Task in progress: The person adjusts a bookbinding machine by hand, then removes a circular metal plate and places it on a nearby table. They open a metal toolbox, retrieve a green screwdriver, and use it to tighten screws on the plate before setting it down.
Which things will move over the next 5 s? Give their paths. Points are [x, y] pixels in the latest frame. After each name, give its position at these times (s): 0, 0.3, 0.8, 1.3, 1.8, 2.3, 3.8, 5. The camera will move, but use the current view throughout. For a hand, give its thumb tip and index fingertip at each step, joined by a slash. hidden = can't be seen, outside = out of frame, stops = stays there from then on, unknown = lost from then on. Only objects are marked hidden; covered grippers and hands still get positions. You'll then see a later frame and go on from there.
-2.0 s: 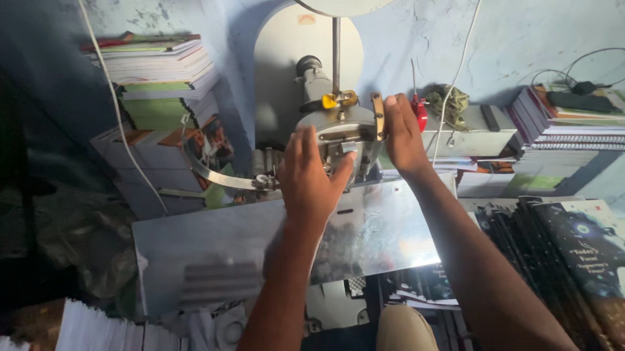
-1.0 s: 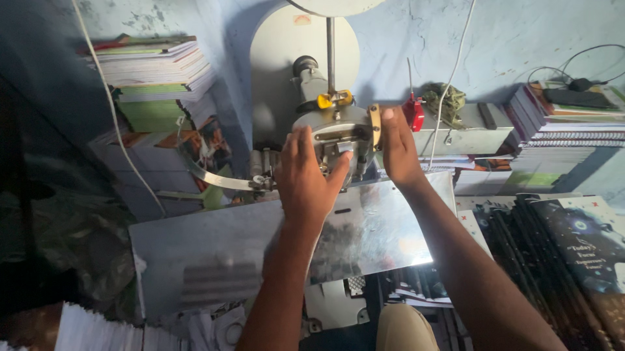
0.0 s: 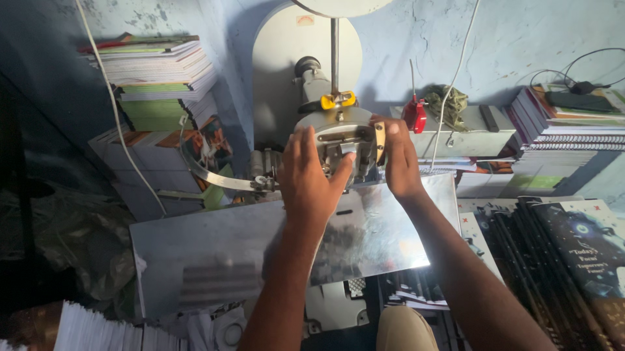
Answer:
curved brass machine lever: [380, 139] [381, 142] [381, 146] [381, 150] [381, 166] stops
left hand: [351, 157]/[309, 127] [351, 157]/[309, 127] [352, 157]/[309, 126] [351, 157]/[308, 128] [353, 157]/[310, 128] [353, 158]/[310, 128] [352, 159]/[310, 129] [344, 180]/[304, 145]
right hand: [398, 128]/[374, 125] [397, 130]/[375, 125] [397, 133]/[373, 123] [396, 133]/[374, 122] [390, 149]/[383, 125] [390, 154]/[384, 127] stops

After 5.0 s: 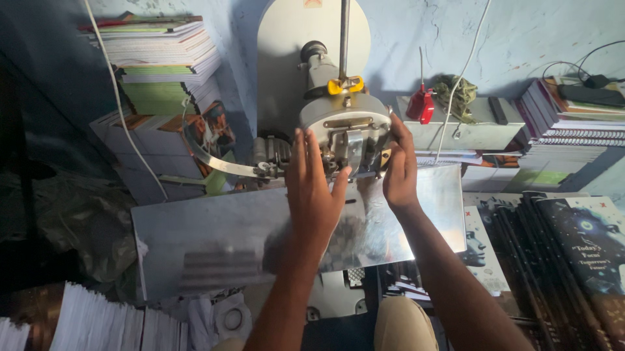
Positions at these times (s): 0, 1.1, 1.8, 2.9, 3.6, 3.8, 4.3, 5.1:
left hand: [348, 169]/[308, 131] [338, 222]/[320, 193] [337, 223]/[303, 192] [322, 211]/[272, 182] [314, 204]/[274, 180] [313, 205]/[271, 178] [312, 202]/[271, 177] [306, 196]/[275, 183]
right hand: [398, 147]/[392, 117] [398, 147]/[393, 117] [399, 145]/[392, 118] [400, 146]/[390, 122] [399, 147]/[390, 124] [400, 146]/[390, 123] [406, 150]/[392, 130] [398, 167]/[390, 147]

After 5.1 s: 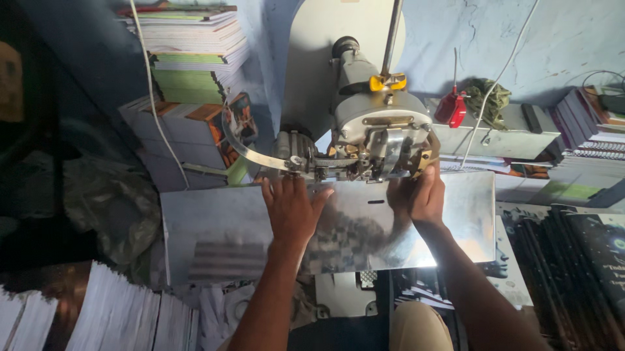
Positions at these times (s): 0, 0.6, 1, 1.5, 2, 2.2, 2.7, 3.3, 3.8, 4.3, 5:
left hand: [331, 192]/[301, 177] [319, 185]/[302, 173] stops
right hand: [431, 170]/[422, 149] [391, 186]/[391, 179] [389, 187]/[391, 178] [389, 190]/[393, 177] [376, 191]/[397, 178] [376, 191]/[395, 178] [376, 193]/[394, 181] [376, 193]/[394, 184] [378, 193]/[395, 180] [377, 193]/[393, 178] [382, 197]/[402, 170]

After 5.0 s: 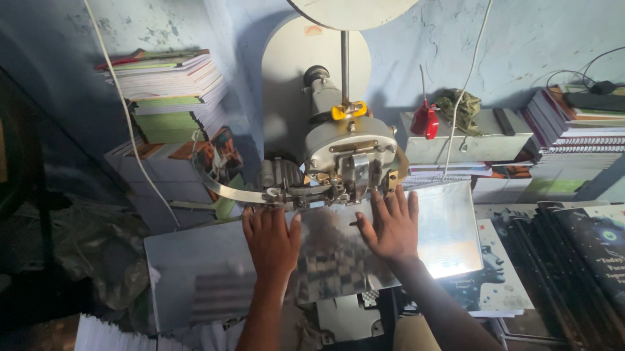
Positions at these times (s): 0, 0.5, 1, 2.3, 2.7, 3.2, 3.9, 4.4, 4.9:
left hand: [298, 216]/[283, 210] [297, 216]/[283, 206] [297, 216]/[284, 207] [300, 220]/[284, 208] [299, 217]/[284, 211] [289, 210]/[283, 214] [289, 208]/[283, 212] [283, 206]/[274, 212] [272, 211]/[261, 223]
right hand: [360, 217]/[376, 188] [382, 210]/[403, 183] [387, 207]/[407, 183] [416, 185]/[425, 200] [419, 184]/[425, 198] [420, 191]/[425, 192] [406, 191]/[407, 190] [407, 189]/[410, 186] [408, 190]/[412, 189]

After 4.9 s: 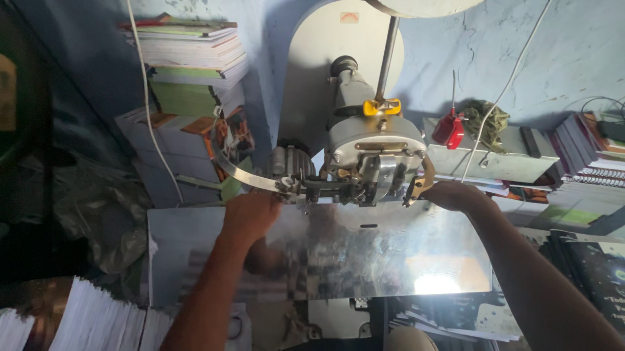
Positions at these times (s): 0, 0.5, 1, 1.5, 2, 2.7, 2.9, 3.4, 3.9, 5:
left hand: [279, 198]/[265, 208] [268, 202]/[263, 204] [272, 200]/[269, 201] [264, 193]/[257, 197] [238, 194]/[228, 203] [208, 189]/[200, 205] [211, 195]/[202, 210] [206, 187]/[201, 199] [193, 196]/[175, 185] [185, 198]/[162, 186]
right hand: [419, 194]/[423, 193] [421, 194]/[426, 194] [419, 193]/[425, 192] [424, 195]/[429, 194] [418, 194]/[425, 190] [422, 196]/[429, 197] [421, 196]/[428, 195] [423, 197]/[429, 193] [425, 198]/[428, 194] [451, 180]/[456, 178]

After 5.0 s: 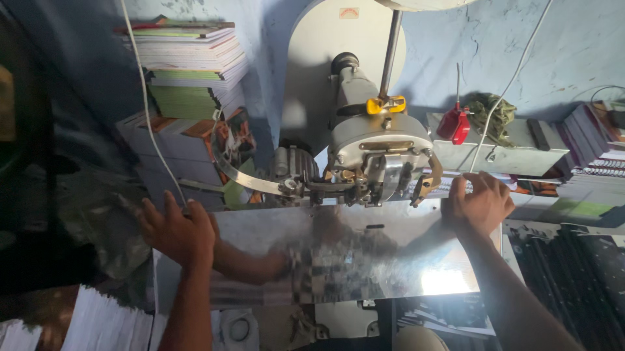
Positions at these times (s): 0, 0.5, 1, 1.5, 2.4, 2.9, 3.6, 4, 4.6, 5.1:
left hand: [189, 204]/[165, 193] [193, 202]/[152, 193] [196, 205]/[161, 198] [206, 213]/[177, 200] [219, 223]/[192, 209] [221, 223]/[192, 209] [241, 223]/[227, 205] [264, 215]/[259, 209] [269, 217]/[259, 216] [280, 220]/[258, 200]
right hand: [460, 179]/[464, 177] [457, 185]/[471, 173] [454, 187]/[469, 175] [449, 189]/[466, 174] [442, 195]/[452, 186] [444, 197]/[454, 190] [441, 196]/[450, 193] [442, 196]/[455, 194] [445, 207]/[456, 196] [434, 215]/[453, 197]

